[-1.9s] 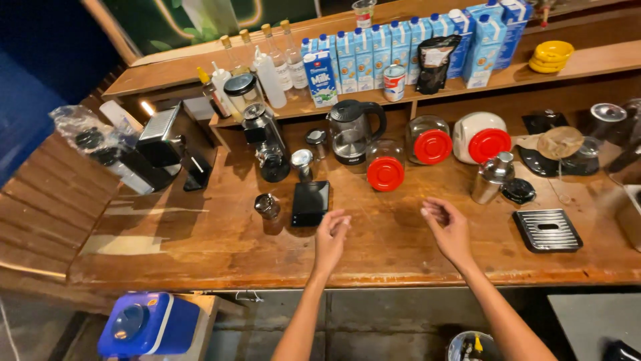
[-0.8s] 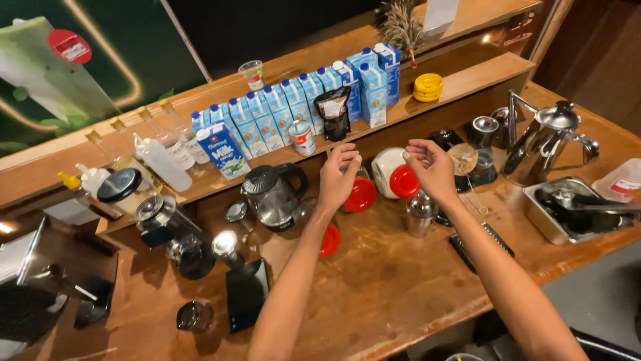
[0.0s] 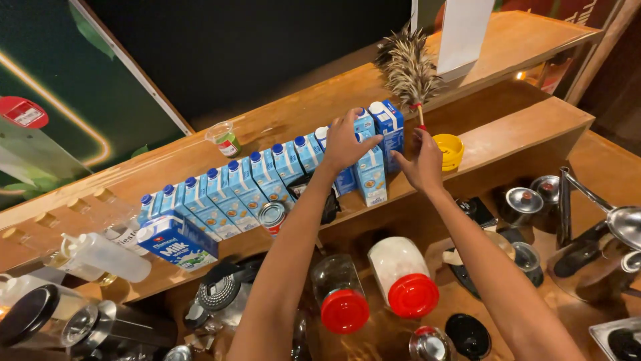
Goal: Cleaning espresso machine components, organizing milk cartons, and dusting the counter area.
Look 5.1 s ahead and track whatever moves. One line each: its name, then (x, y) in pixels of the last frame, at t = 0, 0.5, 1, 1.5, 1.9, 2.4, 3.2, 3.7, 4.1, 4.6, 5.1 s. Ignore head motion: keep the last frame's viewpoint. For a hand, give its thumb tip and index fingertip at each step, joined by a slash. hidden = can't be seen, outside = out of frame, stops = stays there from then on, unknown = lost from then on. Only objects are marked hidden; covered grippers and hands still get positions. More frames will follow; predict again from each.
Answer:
dark blue milk carton with white cap: (389, 132) (392, 124) (395, 118) (391, 123) (390, 127) (394, 132) stops
brown feather duster: (410, 70) (410, 70) (410, 70) (410, 70) (410, 70) (410, 70) (410, 70) (409, 72) (408, 65) (409, 52) (360, 94)
left hand: (381, 137)/(361, 111) (395, 127)/(377, 82) (396, 117)/(378, 73) (394, 126)/(377, 89) (394, 129)/(374, 94) (396, 128)/(376, 92) (357, 163)/(348, 145) (375, 114)/(360, 99) (388, 101)/(374, 84) (392, 99)/(382, 95) (389, 160)/(380, 156)
right hand: (393, 154)/(415, 129) (384, 146)/(405, 121) (388, 136)/(405, 114) (382, 146)/(400, 122) (380, 146)/(399, 123) (388, 156)/(410, 123) (430, 179)/(456, 161) (421, 97)/(439, 94) (417, 105)/(422, 106) (417, 97)/(415, 103) (387, 175)/(383, 180)

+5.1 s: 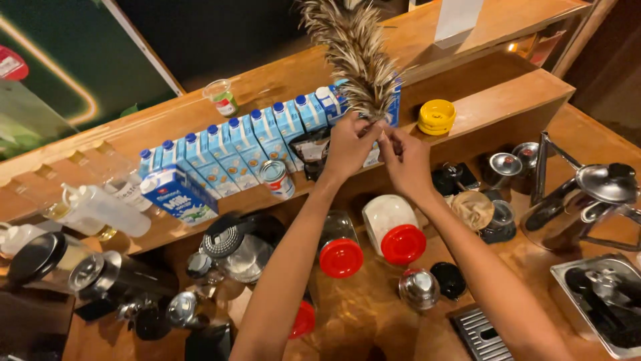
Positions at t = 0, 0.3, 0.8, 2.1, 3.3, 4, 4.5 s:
brown feather duster: (357, 62) (334, 111) (304, 225) outside outside outside outside
left hand: (384, 124)/(375, 122) (372, 182)/(364, 180) (354, 294)/(354, 287) outside outside outside outside
right hand: (382, 138)/(378, 143) (370, 197)/(368, 201) (356, 313)/(352, 309) outside outside outside outside

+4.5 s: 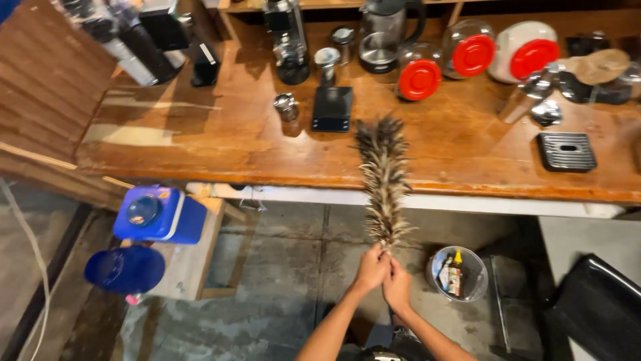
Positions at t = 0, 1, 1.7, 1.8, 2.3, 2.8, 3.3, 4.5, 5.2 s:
brown feather duster: (385, 185) (283, 175) (228, 176) (204, 194) (229, 152) (256, 137) (152, 167) (215, 128) (223, 119)
left hand: (385, 255)/(385, 256) (308, 235)/(310, 232) (267, 221)/(268, 219) (258, 230)/(259, 228) (265, 201)/(269, 200) (267, 187)/(262, 184) (191, 209)/(188, 208) (233, 184)/(233, 179) (234, 171)/(233, 167)
right hand: (385, 269)/(382, 261) (311, 245)/(307, 240) (270, 229)/(266, 227) (257, 237)/(253, 237) (268, 214)/(263, 206) (263, 200)/(261, 195) (191, 219)/(189, 222) (233, 194)/(231, 189) (230, 180)/(229, 179)

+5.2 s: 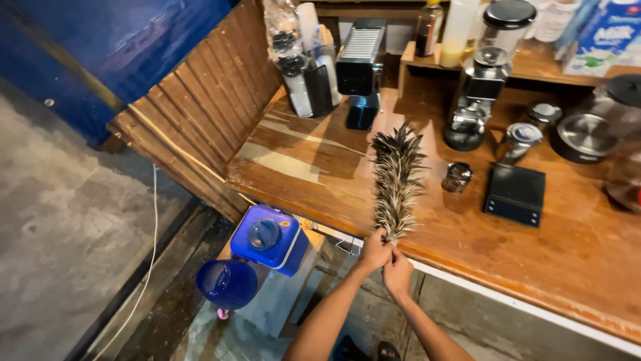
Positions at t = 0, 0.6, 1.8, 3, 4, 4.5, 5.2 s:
brown feather duster: (396, 185) (316, 176) (230, 163) (325, 160) (322, 152) stops
round translucent blue jug lid: (264, 234) (264, 234) (264, 234) (264, 234) (264, 234) (258, 233) (244, 233)
left hand: (393, 243)/(390, 236) (308, 224)/(307, 222) (238, 189)/(239, 191) (326, 196)/(323, 193) (245, 237)/(245, 235) (246, 238)/(241, 233) (232, 242)/(228, 238)
right hand: (388, 253)/(385, 250) (304, 231)/(304, 236) (234, 195)/(236, 204) (335, 196)/(344, 193) (253, 232)/(255, 227) (260, 239)/(266, 229) (242, 243)/(245, 232)

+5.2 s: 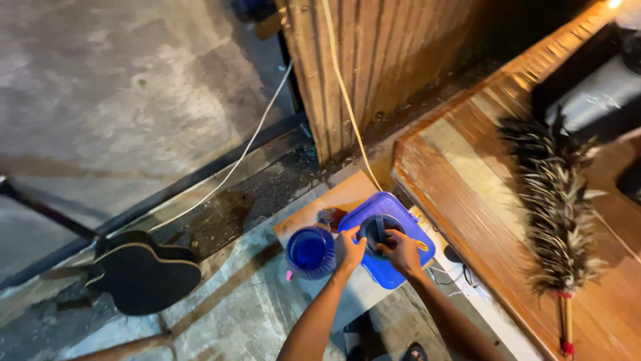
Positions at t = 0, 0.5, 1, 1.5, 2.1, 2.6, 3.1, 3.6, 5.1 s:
round translucent blue jug lid: (380, 233) (327, 244) (311, 257) (312, 252) (319, 250) (311, 252) (313, 255) (316, 248) (290, 258)
left hand: (364, 239)/(359, 229) (317, 256)/(309, 248) (303, 269)/(296, 262) (301, 261)/(295, 254) (306, 244)/(310, 230) (305, 256)/(288, 249) (299, 265)/(292, 250) (303, 239)/(303, 223) (291, 274)/(271, 271)
right hand: (375, 248)/(382, 233) (334, 257)/(332, 243) (319, 265)/(315, 252) (321, 261)/(317, 248) (314, 275)/(315, 253) (324, 245)/(318, 239) (327, 247)/(327, 238) (324, 264)/(333, 266) (303, 248)/(303, 243)

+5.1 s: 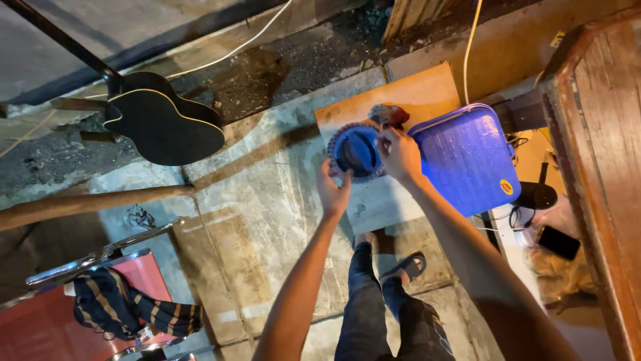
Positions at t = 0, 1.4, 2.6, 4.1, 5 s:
round translucent blue jug lid: (358, 150) (357, 155) (353, 162) (345, 168) (355, 168)
left hand: (353, 170)/(330, 158) (341, 149)/(329, 140) (338, 146)/(335, 138) (331, 178)/(317, 171) (333, 166)/(334, 153)
right hand: (380, 145)/(382, 139) (374, 163)/(387, 163) (357, 183)/(373, 188) (364, 163)/(368, 160) (379, 162)/(384, 162)

